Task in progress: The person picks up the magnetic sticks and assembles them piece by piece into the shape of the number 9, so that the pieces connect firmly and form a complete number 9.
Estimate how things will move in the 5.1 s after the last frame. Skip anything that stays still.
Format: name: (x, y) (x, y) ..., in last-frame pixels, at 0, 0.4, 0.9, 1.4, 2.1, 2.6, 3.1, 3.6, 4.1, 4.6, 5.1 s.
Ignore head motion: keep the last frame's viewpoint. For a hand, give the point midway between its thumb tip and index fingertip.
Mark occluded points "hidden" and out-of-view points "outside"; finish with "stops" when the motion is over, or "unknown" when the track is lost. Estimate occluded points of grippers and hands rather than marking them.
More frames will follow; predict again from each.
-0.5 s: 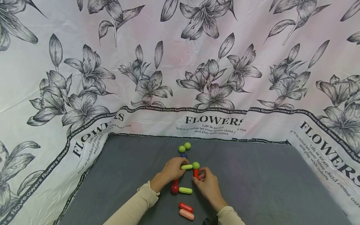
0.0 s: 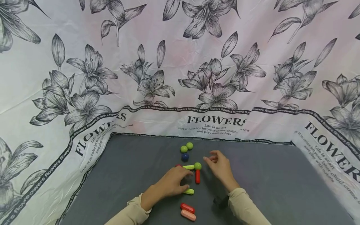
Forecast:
red magnetic stick: (197, 176) (197, 176) (197, 176) (197, 176) (197, 176) (197, 176) (197, 176) (197, 176) (197, 176) (197, 176) (188, 177)
green magnetic ball: (190, 146) (190, 146) (190, 146) (189, 146) (190, 146) (200, 147) (196, 179) (191, 189) stops
left hand: (194, 178) (190, 191) (186, 192) stops
right hand: (209, 154) (201, 144) (195, 146) (193, 146) (191, 146) (202, 148) (198, 178) (192, 188) (191, 191) (191, 181) (192, 171)

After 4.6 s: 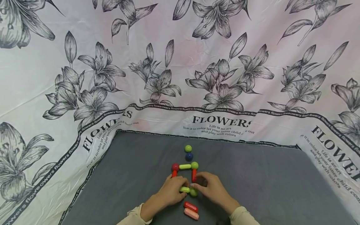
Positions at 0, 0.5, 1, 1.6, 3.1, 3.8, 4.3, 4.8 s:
right hand: (195, 180) (196, 171) (195, 172) (196, 173) (201, 177) (196, 202) (196, 205) (194, 205)

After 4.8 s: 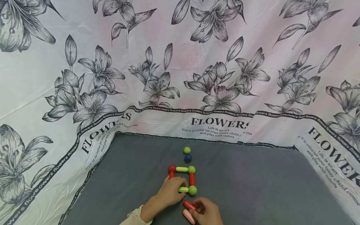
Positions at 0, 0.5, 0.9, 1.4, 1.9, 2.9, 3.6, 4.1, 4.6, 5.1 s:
red magnetic stick: (190, 206) (198, 201) (196, 200) (195, 200) (185, 200) stops
dark blue magnetic ball: (188, 159) (188, 159) (188, 159) (188, 159) (188, 159) (188, 158) (188, 157) (197, 160) (193, 195) (190, 209)
right hand: (193, 207) (201, 201) (199, 201) (196, 201) (201, 164) (191, 157) (190, 155) (199, 158) (195, 191) (191, 207)

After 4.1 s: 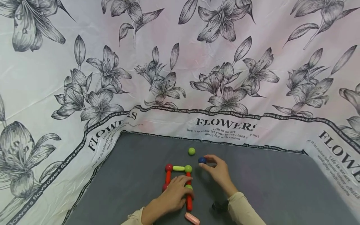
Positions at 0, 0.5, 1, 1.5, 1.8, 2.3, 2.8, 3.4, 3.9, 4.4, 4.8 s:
pink magnetic stick: (192, 219) (192, 219) (192, 219) (192, 219) (191, 223) outside (195, 212) (184, 212) (171, 217) (173, 217) (174, 216)
dark blue magnetic ball: (202, 161) (197, 196) (193, 211) (192, 212) (189, 215) stops
left hand: (191, 197) (192, 195) (193, 195) (192, 195) (191, 194) (191, 194) (192, 202) (186, 214) (173, 218) stops
right hand: (204, 160) (199, 193) (195, 208) (193, 210) (193, 216) (192, 222) (198, 211) (190, 209) (188, 213) stops

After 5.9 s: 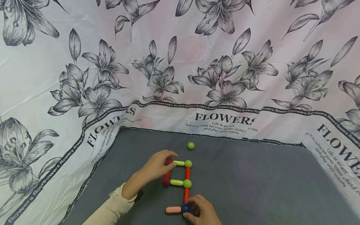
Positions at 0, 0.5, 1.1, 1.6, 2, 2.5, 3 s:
green magnetic ball: (191, 146) (191, 146) (191, 145) (184, 147) (166, 169) (160, 207) (160, 210)
left hand: (180, 160) (189, 141) (196, 145) (189, 148) (173, 170) (168, 209) (169, 213)
right hand: (186, 208) (186, 208) (186, 208) (185, 209) (180, 210) stops

